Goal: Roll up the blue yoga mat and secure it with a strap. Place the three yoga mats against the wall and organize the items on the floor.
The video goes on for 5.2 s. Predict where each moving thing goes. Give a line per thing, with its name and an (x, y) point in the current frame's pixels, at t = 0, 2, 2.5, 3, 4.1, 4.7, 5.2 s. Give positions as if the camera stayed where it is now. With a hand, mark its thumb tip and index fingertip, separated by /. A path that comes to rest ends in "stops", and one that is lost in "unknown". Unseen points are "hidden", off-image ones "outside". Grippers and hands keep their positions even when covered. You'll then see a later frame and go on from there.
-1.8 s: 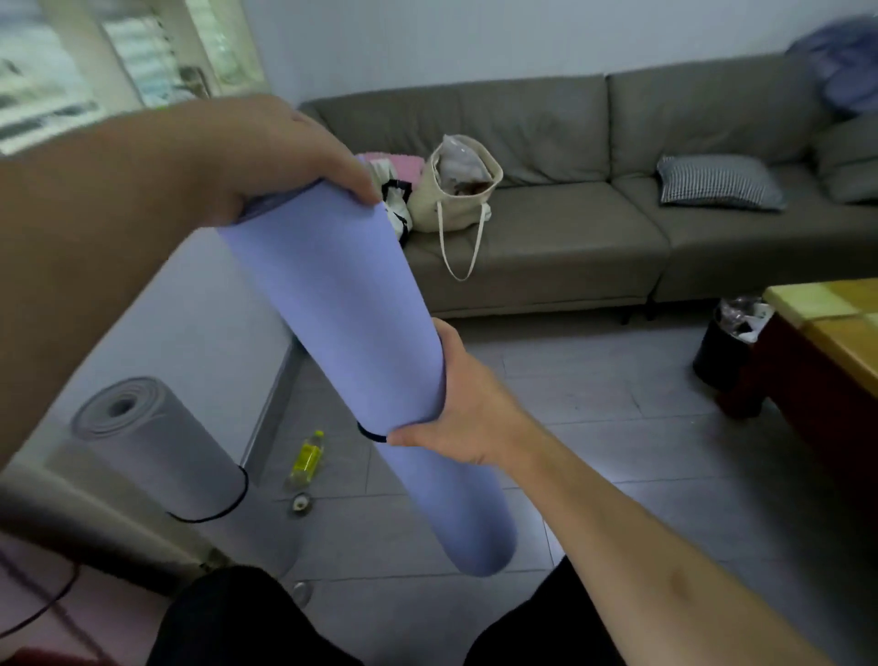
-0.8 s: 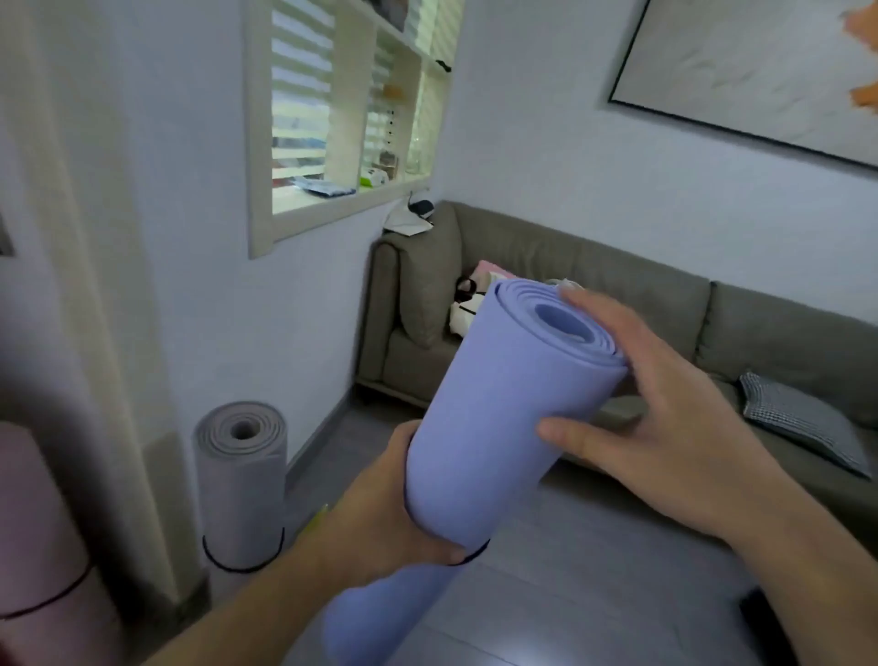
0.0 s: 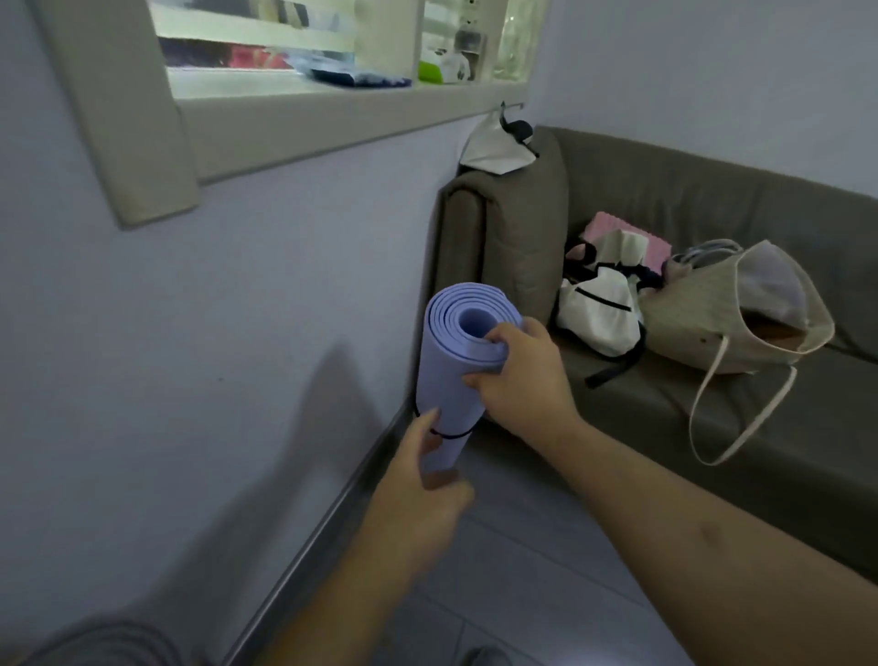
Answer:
blue rolled yoga mat: (456, 382) (442, 341) (450, 327) stops
gray rolled yoga mat: (103, 648) (103, 648) (103, 648) outside (427, 363) (422, 357) (419, 316)
left hand: (465, 486)/(447, 406) (449, 478)/(445, 497) unknown
right hand: (468, 380)/(484, 352) (473, 330)/(476, 268) outside outside (431, 336)/(432, 293) (443, 326)/(459, 279) (382, 465)/(355, 456)

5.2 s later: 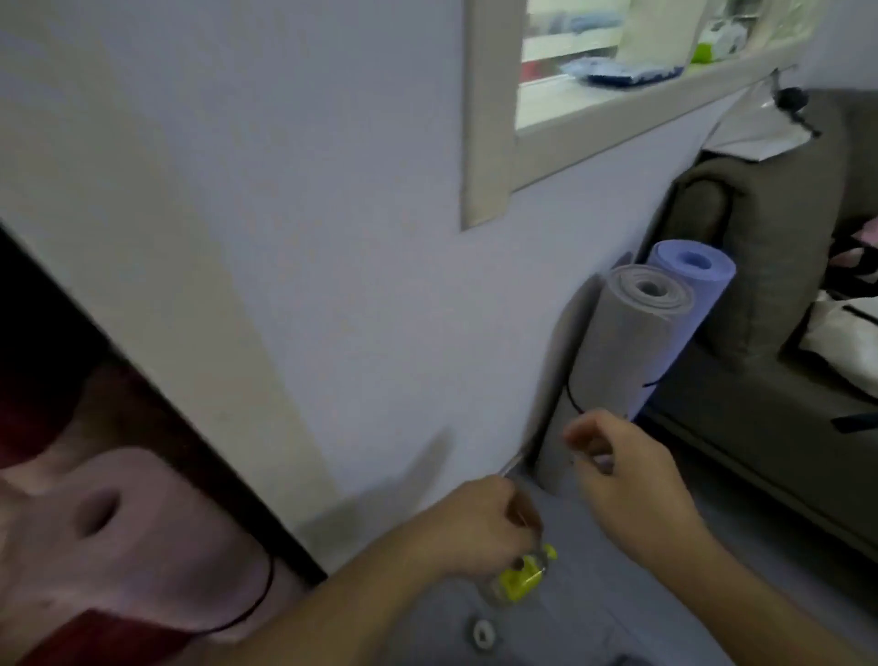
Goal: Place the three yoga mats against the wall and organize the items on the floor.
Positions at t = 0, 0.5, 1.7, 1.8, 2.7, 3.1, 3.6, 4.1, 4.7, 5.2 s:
pink rolled yoga mat: (158, 563) (167, 559) (558, 423) (554, 423) (544, 418) (548, 400) (562, 395) stops
small round candle tin: (483, 633) (483, 633) (483, 633) (483, 633) (483, 633) (483, 633) (483, 633) (483, 633) (483, 633) (465, 643)
red patterned tin lid: hidden hidden hidden hidden hidden hidden outside outside (411, 620) (422, 604)
left hand: (529, 546)/(527, 551) outside (664, 440)/(563, 358) (649, 432)/(559, 358) (604, 395)/(555, 345) (563, 409)/(546, 383) (432, 586)/(439, 572) (433, 536)/(444, 524) (416, 589)/(428, 614) (423, 584)/(437, 602)
right hand: (585, 462)/(564, 448) outside (652, 431)/(653, 362) (639, 419)/(639, 356) (601, 383)/(596, 327) (636, 392)/(644, 343) outside outside (470, 647)/(492, 634) (459, 654)/(463, 635)

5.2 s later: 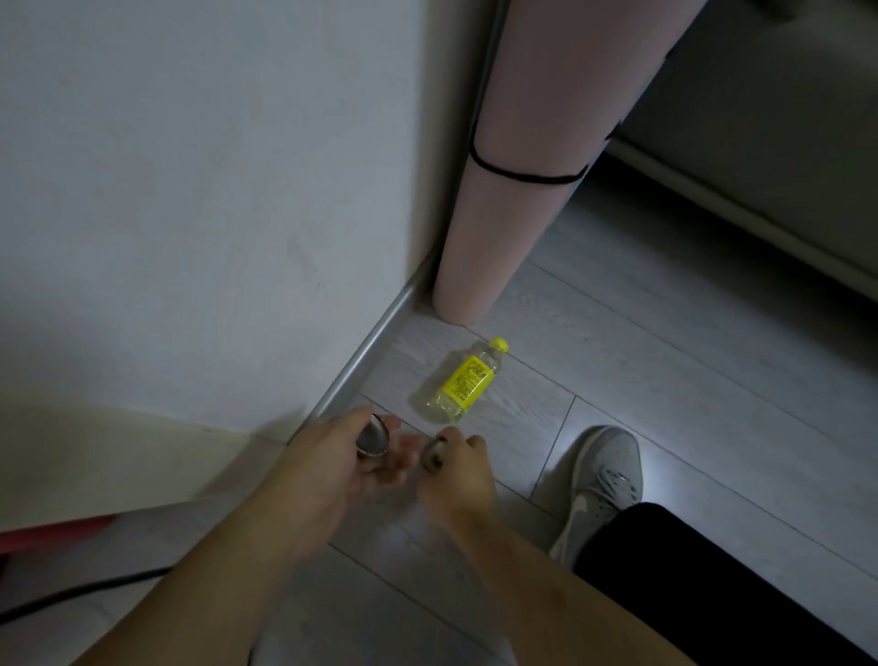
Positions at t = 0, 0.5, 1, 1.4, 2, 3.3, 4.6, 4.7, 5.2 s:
small round candle tin: (435, 455) (697, 355) hidden outside (666, 215) hidden hidden outside (569, 199)
red patterned tin lid: (372, 435) (667, 111) hidden hidden hidden hidden hidden hidden (651, 135)
left hand: (367, 413)/(395, 430) (553, 103)/(724, 165) unknown
right hand: (429, 470)/(431, 449) (698, 500)/(702, 263) unknown

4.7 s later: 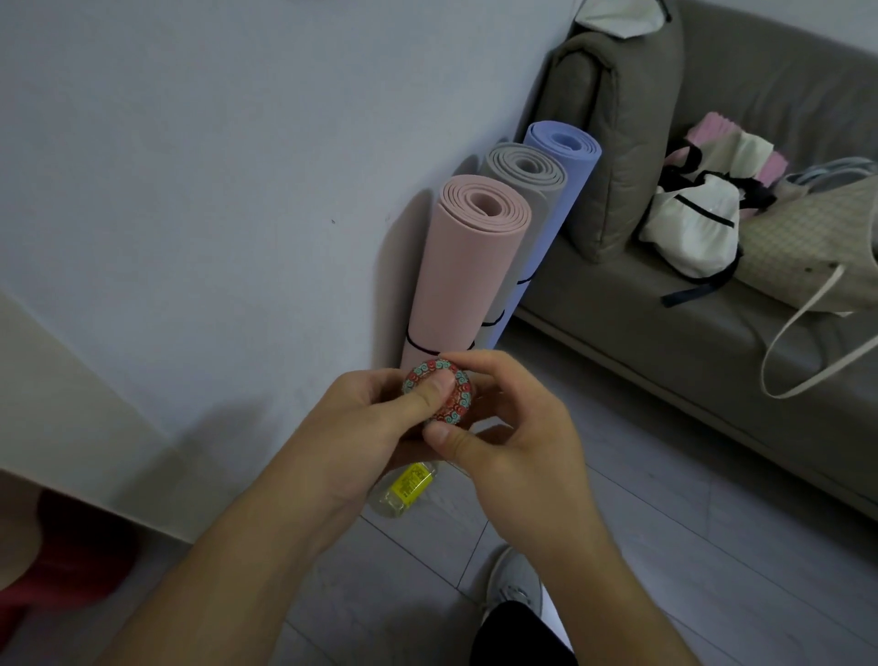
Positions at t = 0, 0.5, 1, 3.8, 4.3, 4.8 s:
small round candle tin: (438, 398) (404, 394) (350, 426) hidden hidden hidden
red patterned tin lid: (438, 391) (404, 388) (351, 423) hidden hidden hidden
yellow-labeled plastic bottle: (407, 486) (407, 486) (420, 464) hidden outside outside
left hand: (446, 377)/(455, 390) (412, 378)/(402, 375) (358, 410)/(358, 419) unknown
right hand: (429, 433)/(440, 366) (430, 508)/(420, 492) (392, 499)/(399, 491) unknown

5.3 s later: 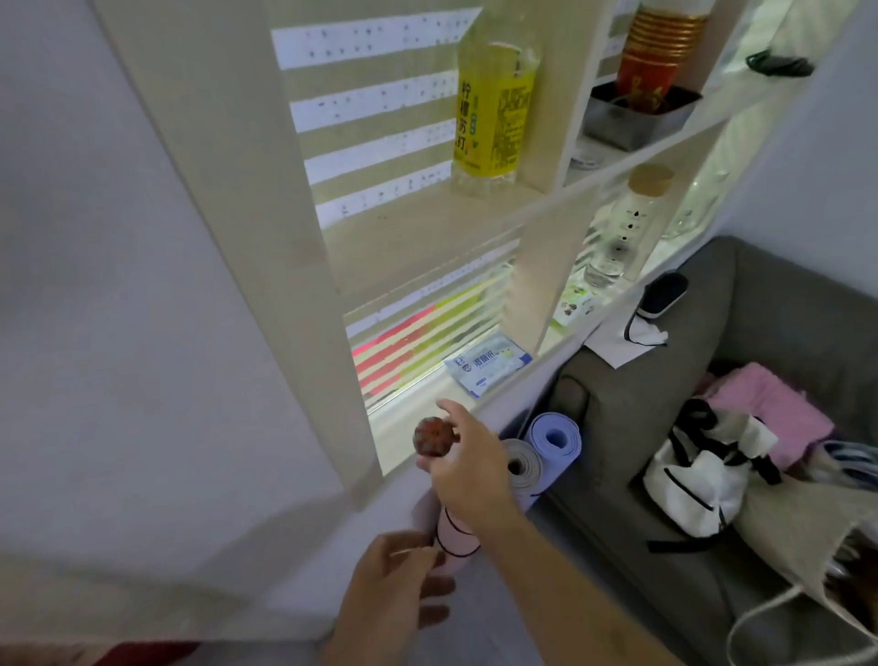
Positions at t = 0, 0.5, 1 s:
small round candle tin: (435, 439) (383, 430) (380, 434)
red patterned tin lid: (434, 435) (382, 426) (378, 430)
left hand: (424, 550)/(426, 546) (399, 626)/(408, 624) (412, 581)/(425, 584)
right hand: (415, 464)/(433, 408) (376, 445)/(376, 409) (404, 456)/(386, 408)

